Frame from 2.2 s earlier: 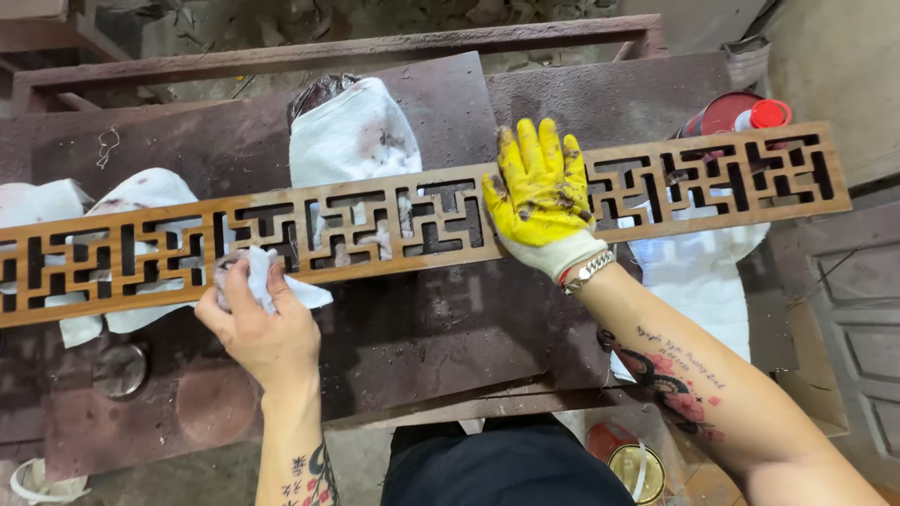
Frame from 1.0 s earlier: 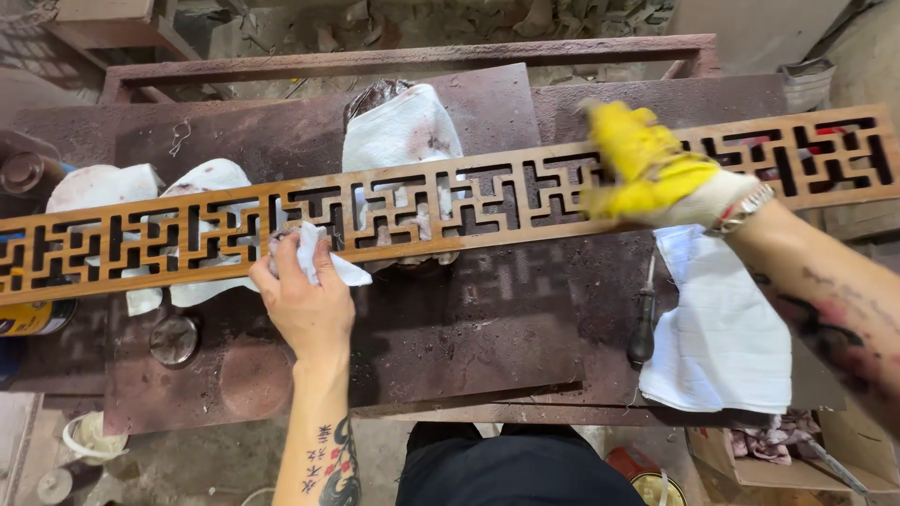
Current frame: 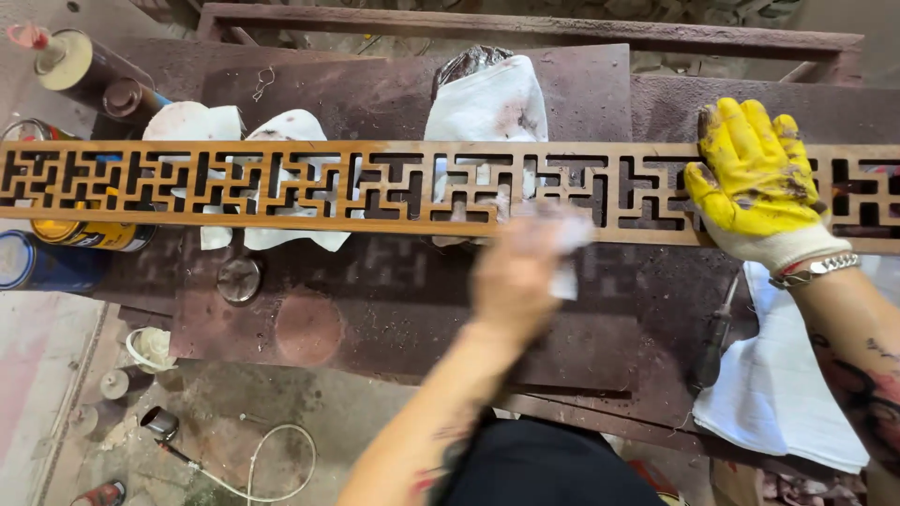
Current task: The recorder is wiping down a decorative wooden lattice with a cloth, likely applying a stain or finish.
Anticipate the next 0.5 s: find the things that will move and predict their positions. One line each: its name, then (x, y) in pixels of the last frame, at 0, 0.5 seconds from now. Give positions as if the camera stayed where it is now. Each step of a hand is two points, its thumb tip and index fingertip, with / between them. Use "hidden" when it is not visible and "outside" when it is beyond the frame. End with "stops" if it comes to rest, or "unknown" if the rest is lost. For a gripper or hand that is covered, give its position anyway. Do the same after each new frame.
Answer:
left hand: (539, 236)/(544, 214) (564, 248)/(571, 228)

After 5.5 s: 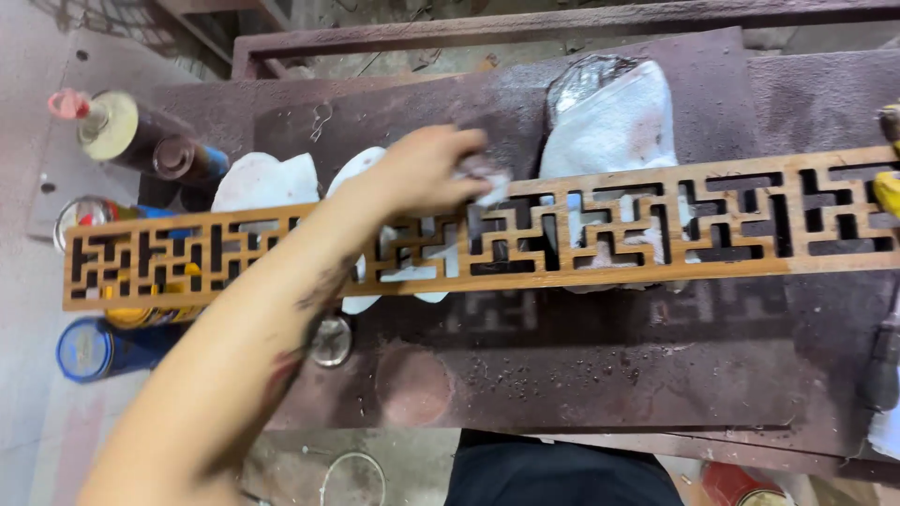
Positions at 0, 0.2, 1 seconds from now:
long wooden lattice panel: hidden (551, 235) (521, 237)
small white wiping rag: (487, 180) (560, 172) (542, 170)
left hand: (486, 188)/(476, 161) (578, 173)/(541, 170) (562, 179)/(515, 171)

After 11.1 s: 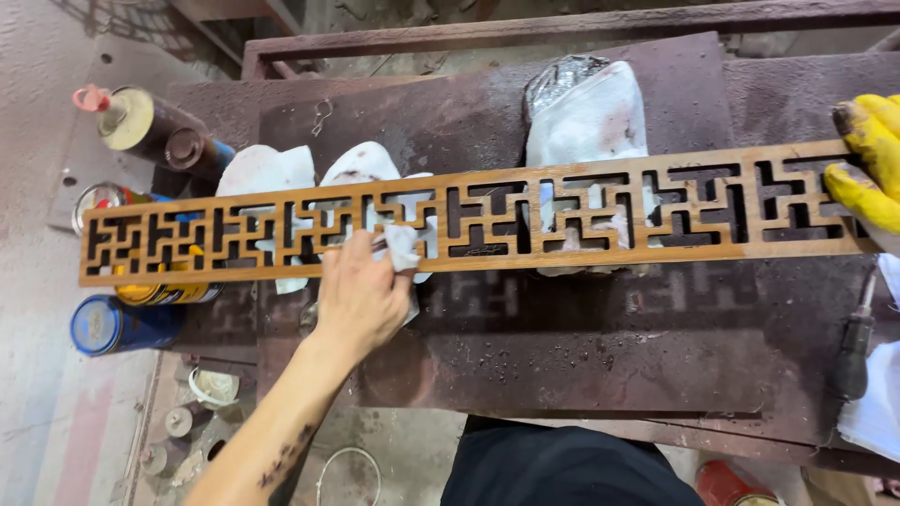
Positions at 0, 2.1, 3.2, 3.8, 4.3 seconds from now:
long wooden lattice panel: (534, 218) (534, 213) (494, 202) (498, 196) (519, 203)
small white wiping rag: (398, 250) (419, 303) (628, 265) (600, 255) (608, 245)
left hand: (408, 259)/(408, 249) (442, 319)/(431, 313) (637, 287)/(617, 285) (601, 260)/(574, 268) (600, 247)/(575, 249)
right hand: (833, 170)/(835, 117) (827, 171)/(827, 113) (790, 169)/(807, 107) (785, 164)/(813, 97) (784, 169)/(812, 101)

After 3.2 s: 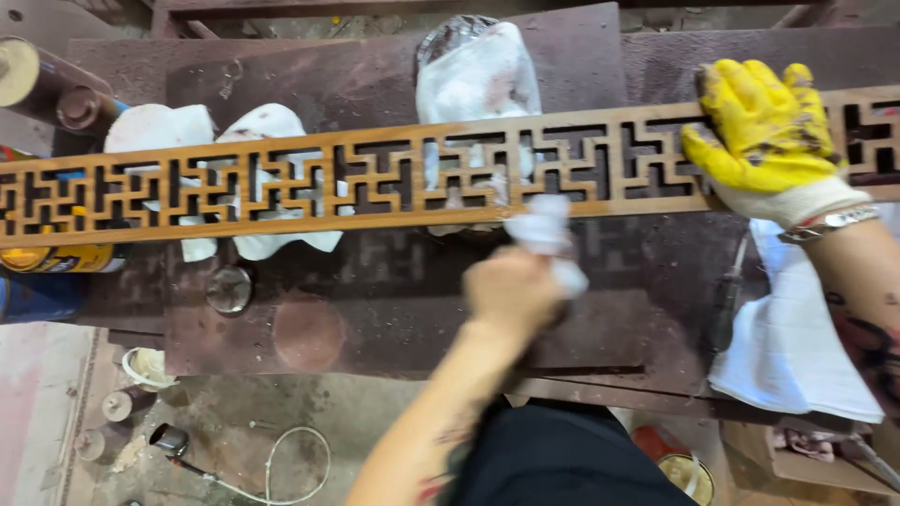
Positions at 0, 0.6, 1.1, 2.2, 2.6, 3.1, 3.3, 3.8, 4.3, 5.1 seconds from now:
long wooden lattice panel: (418, 176) (410, 167) (428, 173) (429, 172) (426, 171) (423, 172) (426, 173) (414, 177) (409, 177) (440, 181)
small white wiping rag: (546, 236) (513, 226) (520, 216) (519, 216) (522, 215) (517, 217) (525, 220) (634, 236) (639, 223) (349, 273)
left hand: (552, 257)/(536, 256) (512, 230)/(490, 239) (513, 217)/(488, 219) (517, 216)/(500, 219) (517, 217)/(508, 217) (519, 212)/(495, 219) (523, 212)/(506, 213) (637, 275)/(624, 266) (639, 249)/(621, 245) (346, 291)/(355, 257)
right hand: (690, 138)/(704, 76) (682, 133)/(706, 65) (681, 137)/(705, 69) (683, 140)/(706, 76) (681, 141)/(704, 74) (681, 141)/(703, 71) (681, 142)/(705, 75) (683, 141)/(704, 76) (684, 133)/(700, 70) (765, 94)/(767, 63)

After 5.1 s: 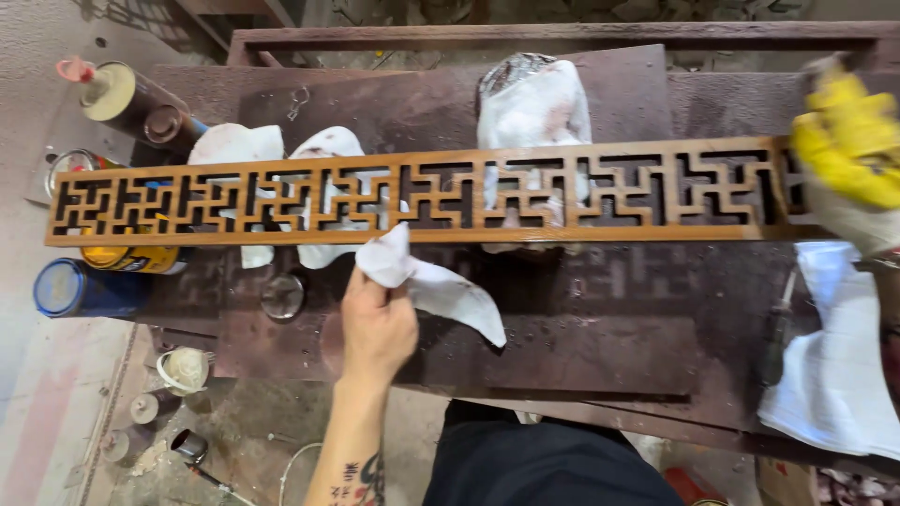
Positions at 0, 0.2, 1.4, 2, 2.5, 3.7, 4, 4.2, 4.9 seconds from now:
small white wiping rag: (404, 270) (452, 216) (491, 186) (482, 205) (482, 173) (465, 173) (446, 158) (452, 193) (452, 167)
left hand: (400, 286)/(410, 255) (459, 232)/(453, 227) (497, 208)/(477, 213) (491, 217)/(467, 209) (485, 190)/(463, 194) (464, 190)/(450, 196) (452, 185)/(437, 172) (452, 203)/(441, 212) (454, 191)/(446, 189)
right hand: (808, 126)/(810, 96) (760, 129)/(771, 111) (680, 147)/(709, 95) (680, 147)/(710, 96) (677, 146)/(701, 104) (687, 153)/(712, 109) (683, 154)/(714, 101) (686, 154)/(712, 107) (686, 153)/(709, 109)

